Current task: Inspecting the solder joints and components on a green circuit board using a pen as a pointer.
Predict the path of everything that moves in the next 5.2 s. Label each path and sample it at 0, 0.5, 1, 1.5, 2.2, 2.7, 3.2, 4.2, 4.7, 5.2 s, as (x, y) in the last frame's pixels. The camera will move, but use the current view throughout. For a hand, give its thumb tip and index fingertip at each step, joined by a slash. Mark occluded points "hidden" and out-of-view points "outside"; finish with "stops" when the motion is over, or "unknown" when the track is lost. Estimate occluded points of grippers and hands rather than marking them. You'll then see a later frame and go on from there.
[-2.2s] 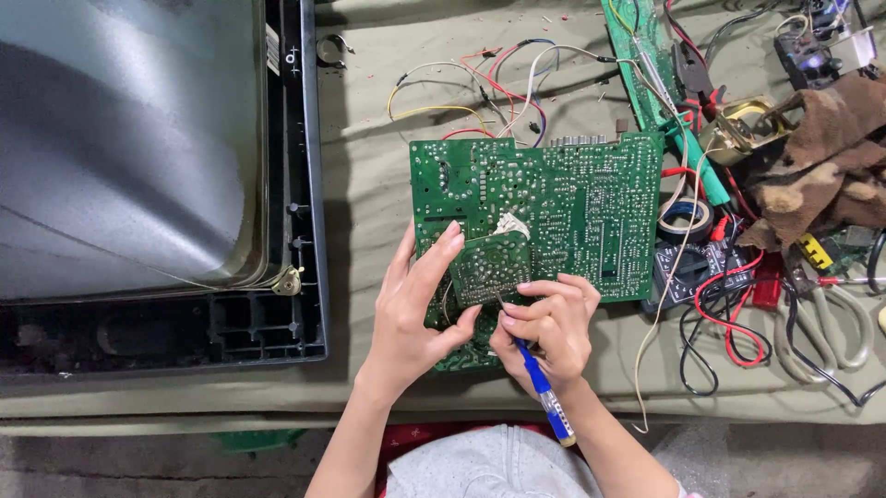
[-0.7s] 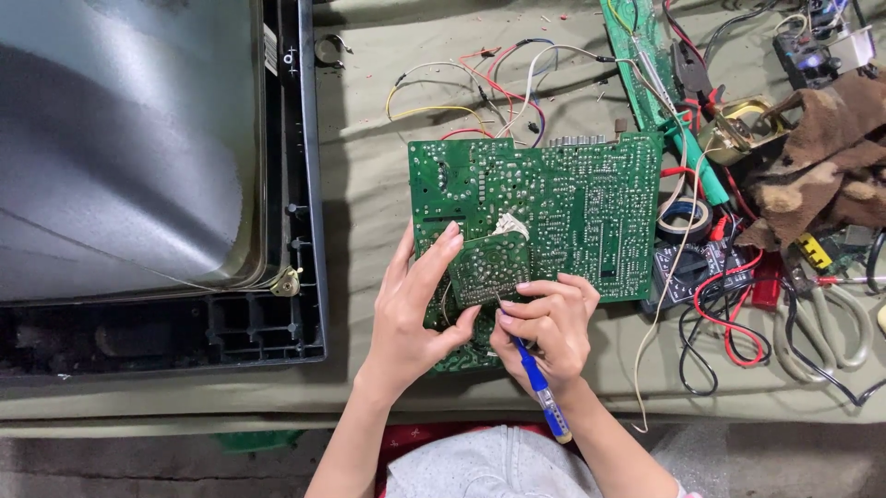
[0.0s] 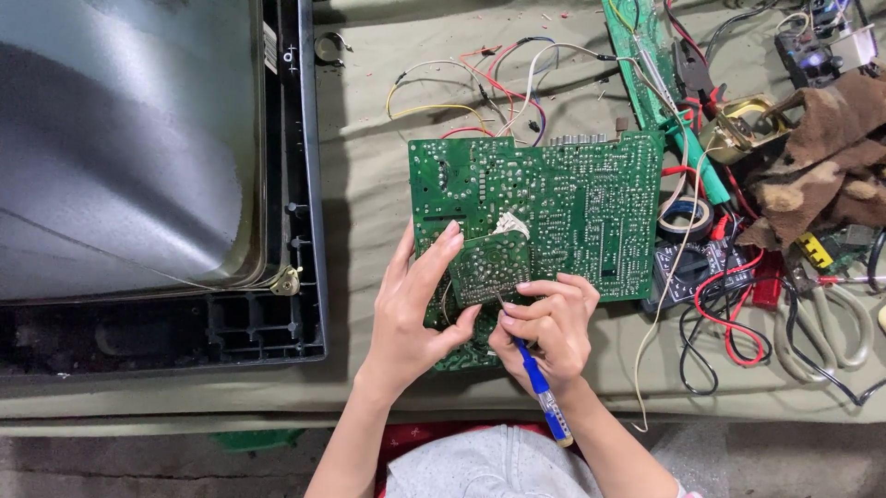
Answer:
blue pen-like tester screwdriver: (540, 383) (538, 384) (538, 382) (536, 384) (534, 382) (532, 382) stops
right hand: (503, 306)/(503, 324) (502, 307)/(502, 325) (500, 307)/(500, 325) (502, 308)/(501, 326) (498, 309)/(499, 327) (496, 310)/(495, 327) (497, 311)/(497, 328) (493, 311)/(495, 327) stops

